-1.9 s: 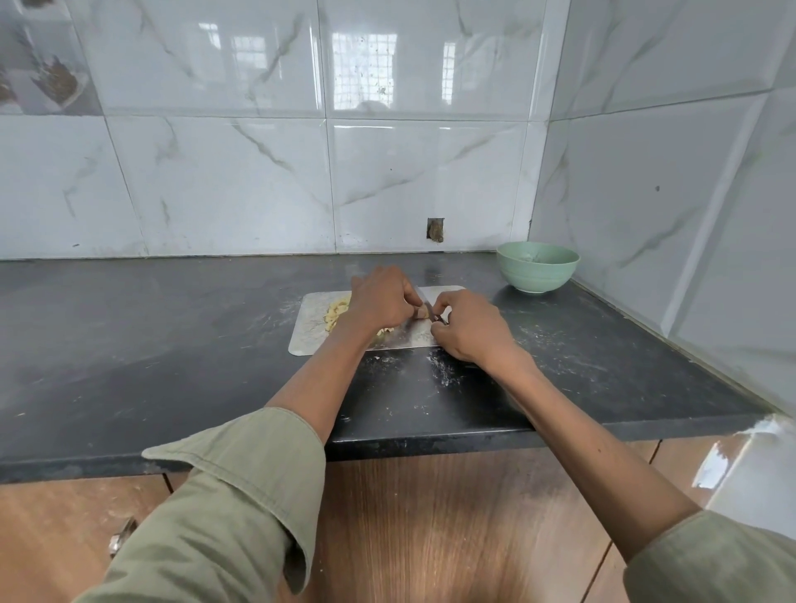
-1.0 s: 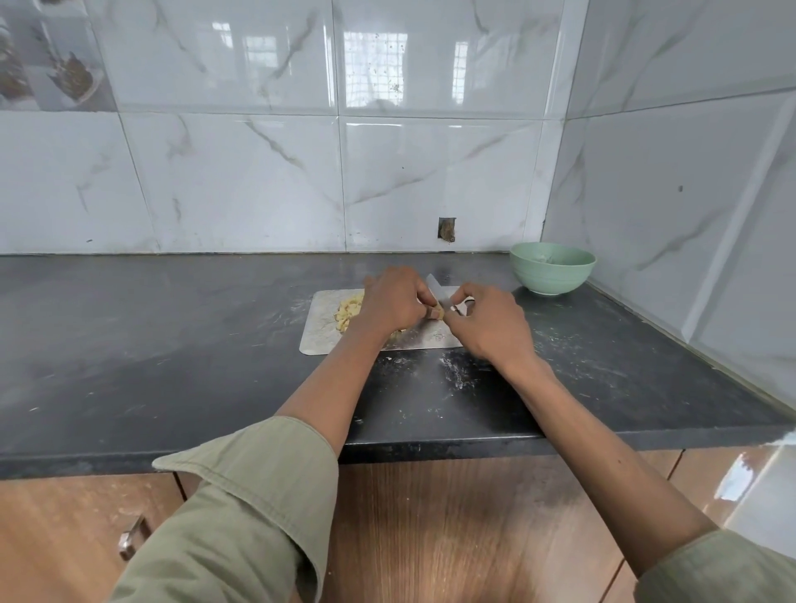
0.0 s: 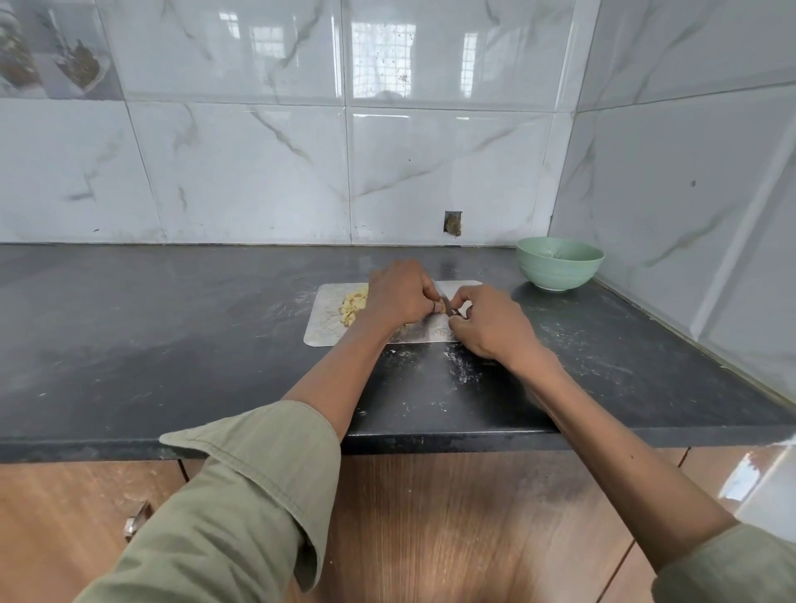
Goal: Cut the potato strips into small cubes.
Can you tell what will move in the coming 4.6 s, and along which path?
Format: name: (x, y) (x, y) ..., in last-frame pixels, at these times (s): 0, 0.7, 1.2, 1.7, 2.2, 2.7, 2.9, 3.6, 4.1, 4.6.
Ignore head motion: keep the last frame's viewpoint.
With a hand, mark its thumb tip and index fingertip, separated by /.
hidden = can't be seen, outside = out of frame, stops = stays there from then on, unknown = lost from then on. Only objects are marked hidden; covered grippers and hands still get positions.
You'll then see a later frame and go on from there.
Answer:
small black-handled knife: (448, 305) (449, 300) (446, 301) (444, 304) (444, 304) (477, 275) (467, 283) (455, 303) stops
left hand: (441, 306)/(441, 300) (433, 304)/(436, 300) (435, 307)/(436, 303) (434, 307)/(437, 304) (431, 305)/(437, 303) (443, 306)/(446, 289) (436, 310)/(457, 306) (441, 308)/(434, 294) (436, 308)/(435, 296) (436, 312)/(437, 304)
right hand: (457, 319)/(454, 316) (455, 311)/(452, 305) (452, 316)/(448, 310) (447, 316)/(446, 316) (447, 312)/(445, 312) (478, 286)/(480, 276) (470, 294)/(472, 286) (461, 313)/(462, 303) (460, 309)/(462, 301) (459, 317)/(457, 312)

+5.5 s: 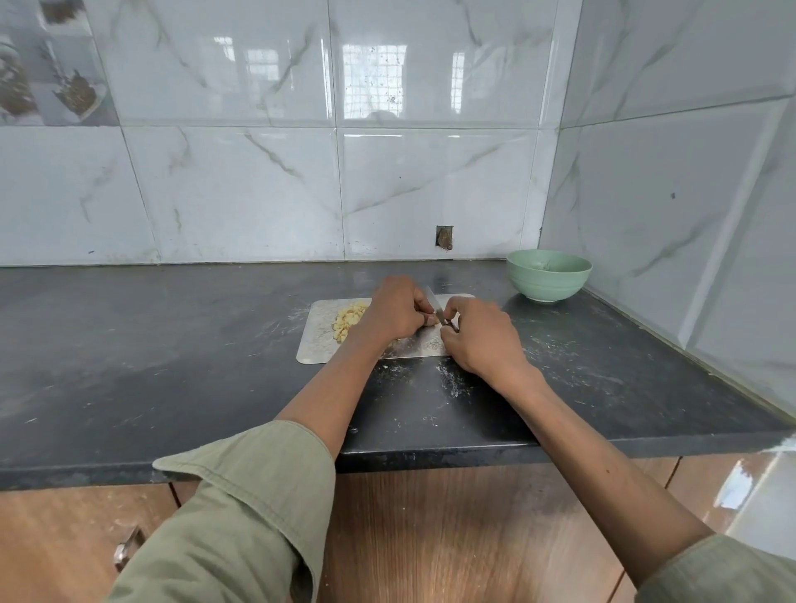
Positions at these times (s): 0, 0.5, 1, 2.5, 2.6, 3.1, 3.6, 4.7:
right hand: (445, 328)/(445, 324) (446, 328)/(443, 322) (457, 323)/(470, 327) (446, 331)/(450, 322) (449, 332)/(453, 323) (450, 327)/(455, 319) (446, 330)/(446, 325) (443, 326)/(449, 319)

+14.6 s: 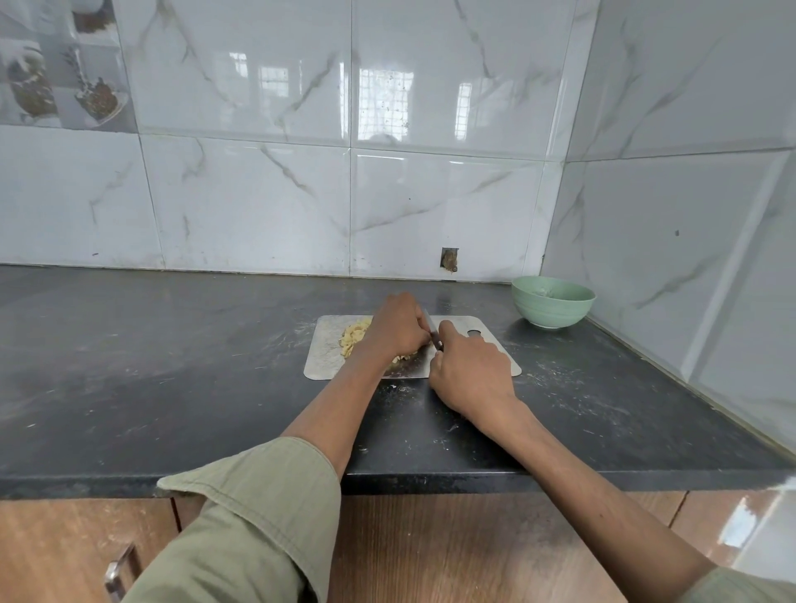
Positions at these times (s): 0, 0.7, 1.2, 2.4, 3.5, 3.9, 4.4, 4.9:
small black-handled knife: (435, 337) (439, 338) (439, 334) (435, 338) (433, 337) (437, 330) (471, 306) (463, 307)
small potato piece: (428, 338) hidden hidden hidden hidden hidden (448, 338) (448, 338)
left hand: (416, 341)/(427, 342) (416, 341)/(427, 344) (419, 340)/(430, 339) (420, 338)/(431, 340) (412, 335)/(423, 342) (417, 328)/(422, 332) (438, 326)/(451, 292) (447, 310)/(453, 308)
right hand: (443, 350)/(443, 337) (447, 352)/(450, 338) (450, 345)/(455, 337) (445, 348)/(444, 340) (444, 348)/(444, 343) (447, 343)/(456, 339) (502, 317)/(491, 308) (487, 322)/(482, 311)

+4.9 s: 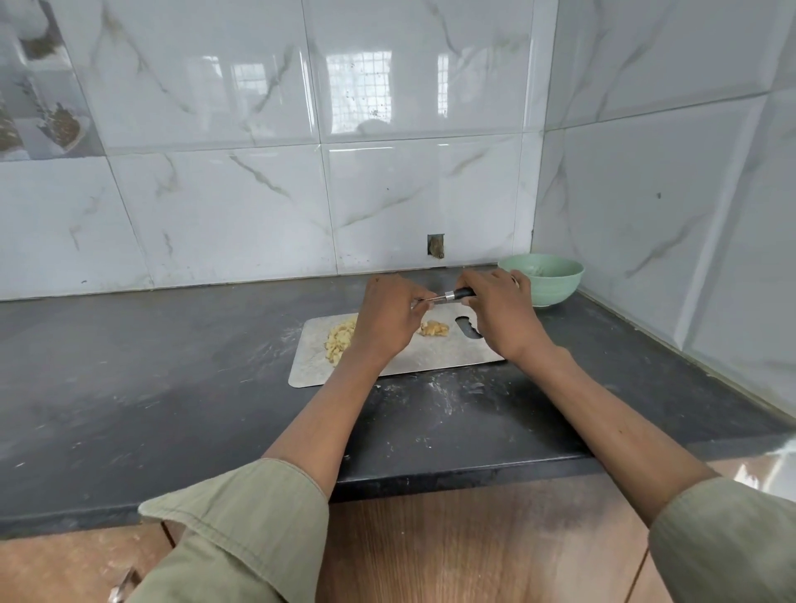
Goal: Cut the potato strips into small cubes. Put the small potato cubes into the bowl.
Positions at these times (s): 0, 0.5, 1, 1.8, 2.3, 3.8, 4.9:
small black-handled knife: (445, 297) (483, 290) (464, 321) (417, 326) (424, 329) (490, 330) hidden
light green bowl: (544, 280) (544, 280) (544, 280) (544, 280) (544, 280) (544, 280) (406, 281)
left hand: (429, 302)/(435, 299) (401, 293)/(393, 316) (326, 271)/(337, 299) (364, 289)/(359, 325) (366, 293)/(371, 322) (389, 303)/(389, 304) (352, 281)/(363, 300)
right hand: (471, 310)/(464, 299) (519, 308)/(512, 296) (483, 324)/(493, 327) (432, 337)/(439, 343) (444, 341)/(450, 345) (506, 340)/(521, 340) (427, 284)/(428, 286)

